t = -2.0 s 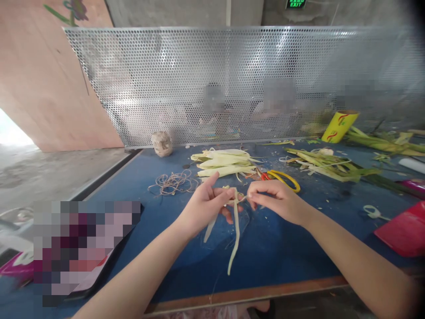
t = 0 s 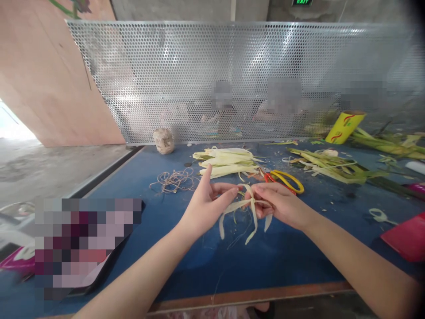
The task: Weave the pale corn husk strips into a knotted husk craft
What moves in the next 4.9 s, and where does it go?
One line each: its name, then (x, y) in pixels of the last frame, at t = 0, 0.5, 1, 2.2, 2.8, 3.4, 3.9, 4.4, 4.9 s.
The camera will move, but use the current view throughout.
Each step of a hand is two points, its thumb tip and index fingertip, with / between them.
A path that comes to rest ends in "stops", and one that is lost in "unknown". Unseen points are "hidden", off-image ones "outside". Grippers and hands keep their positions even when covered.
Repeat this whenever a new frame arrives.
knotted pale corn husk strips: (248, 200) (242, 204) (244, 200) (243, 201) (238, 201) (238, 196) (242, 199) (245, 202) (244, 203)
left hand: (239, 190)/(209, 165) (243, 194)/(211, 166) (237, 187)/(227, 175) (241, 197)/(230, 177) (236, 190)/(227, 180) (246, 199)/(232, 175) (245, 201)/(232, 172) (244, 200)/(233, 171) (250, 211)/(234, 166)
right hand: (252, 188)/(247, 205) (237, 210)/(239, 222) (247, 197)/(245, 212) (254, 196)/(254, 202) (242, 208)/(248, 211) (243, 207)/(243, 206) (248, 208)/(254, 212) (250, 196)/(252, 202) (251, 202)/(240, 204)

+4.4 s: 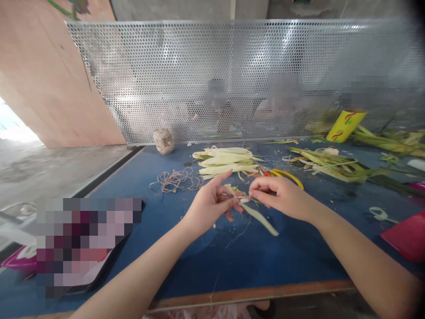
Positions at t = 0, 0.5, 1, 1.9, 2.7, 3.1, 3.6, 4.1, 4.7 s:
knotted pale corn husk strips: (244, 201) (243, 202) (246, 205) (234, 197) (238, 191) stops
left hand: (243, 200)/(232, 170) (248, 210)/(233, 166) (249, 210)/(222, 160) (236, 191)/(225, 171) (238, 191)/(223, 167) (240, 194)/(227, 168) (240, 195)/(228, 169) (241, 196)/(229, 169) (242, 198)/(228, 170)
right hand: (249, 196)/(251, 201) (249, 202)/(239, 204) (248, 206)/(250, 209) (246, 205)/(236, 206) (244, 193)/(244, 193) stops

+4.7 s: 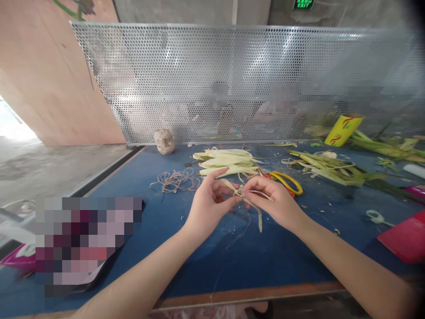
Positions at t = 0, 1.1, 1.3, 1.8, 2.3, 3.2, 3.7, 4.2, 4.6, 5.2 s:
knotted pale corn husk strips: (240, 192) (239, 198) (243, 193) (242, 192) (242, 194) (243, 192) (242, 192) (242, 195) (244, 198) (246, 201)
left hand: (243, 199)/(229, 171) (243, 198)/(230, 175) (244, 200)/(232, 174) (244, 200)/(218, 162) (245, 202)/(217, 161) (245, 198)/(219, 163) (246, 201)/(223, 166) (245, 203)/(226, 165) (249, 209)/(231, 169) (251, 208)/(235, 177)
right hand: (243, 194)/(246, 196) (249, 201)/(246, 201) (246, 196)/(249, 200) (244, 196)/(250, 195) (244, 196)/(245, 186) (247, 190)/(247, 183) (247, 192)/(243, 185) (249, 199)/(240, 189) (249, 201)/(236, 188) (249, 204)/(237, 191)

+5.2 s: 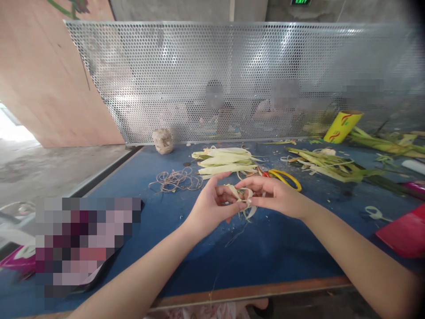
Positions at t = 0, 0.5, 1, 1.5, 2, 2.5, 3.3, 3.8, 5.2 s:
knotted pale corn husk strips: (244, 199) (239, 196) (244, 204) (242, 213) (244, 208) (246, 208) (245, 207) stops
left hand: (249, 206)/(233, 175) (246, 203)/(231, 176) (253, 212)/(235, 177) (251, 212)/(233, 176) (249, 201)/(232, 173) (251, 213)/(241, 175) (246, 206)/(224, 176) (245, 205)/(223, 174) (242, 199)/(228, 180)
right hand: (247, 202)/(236, 190) (249, 197)/(240, 188) (250, 201)/(239, 192) (254, 202)/(236, 188) (255, 190)/(244, 172) (242, 191)/(246, 206) (251, 199)/(252, 198) (247, 205)/(246, 207) (250, 199)/(256, 203)

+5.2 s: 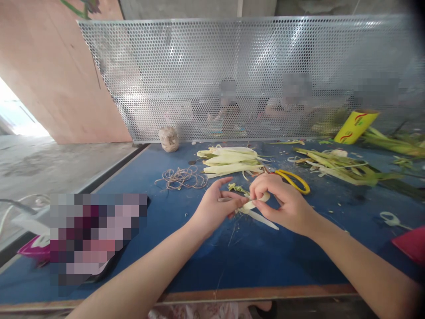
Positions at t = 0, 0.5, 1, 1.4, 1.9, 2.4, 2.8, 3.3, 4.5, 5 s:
knotted pale corn husk strips: (248, 206) (248, 206) (246, 207) (246, 209) (245, 210) (245, 207) (244, 206) (244, 204) (242, 204) (238, 193)
left hand: (248, 199)/(233, 179) (250, 196)/(236, 182) (251, 197)/(236, 182) (250, 199)/(236, 181) (249, 202)/(238, 182) (246, 201)/(238, 183) (246, 200)/(236, 181) (245, 198)/(235, 181) (245, 198)/(236, 180) (237, 185)/(229, 176)
right hand: (256, 200)/(263, 204) (255, 202)/(260, 205) (252, 205)/(269, 207) (252, 206)/(263, 212) (252, 210)/(263, 216) (249, 204)/(250, 207) (250, 204)/(249, 204) (249, 208)/(253, 208) (250, 201)/(247, 200) (243, 215)/(252, 212)

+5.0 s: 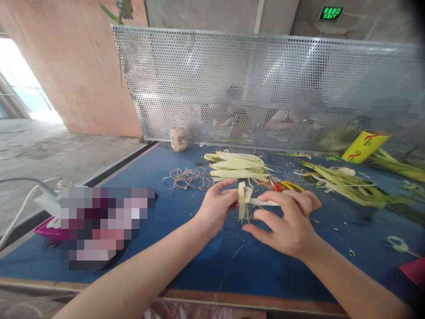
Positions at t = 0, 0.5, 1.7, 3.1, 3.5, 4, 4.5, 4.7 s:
knotted pale corn husk strips: (245, 198) (246, 193) (252, 192) (251, 196) (253, 195) (260, 194) (264, 193) (265, 187)
left hand: (245, 190)/(237, 181) (246, 187)/(236, 177) (246, 191)/(240, 175) (256, 202)/(247, 178) (255, 199)/(243, 176) (256, 202)/(248, 177) (252, 199)/(244, 176) (251, 197)/(242, 175)
right hand: (249, 220)/(258, 218) (250, 204)/(252, 208) (258, 201)/(254, 187) (256, 205)/(253, 203) (258, 203)/(255, 201) (253, 203)/(249, 201) (256, 200)/(254, 196) (262, 191)/(259, 191)

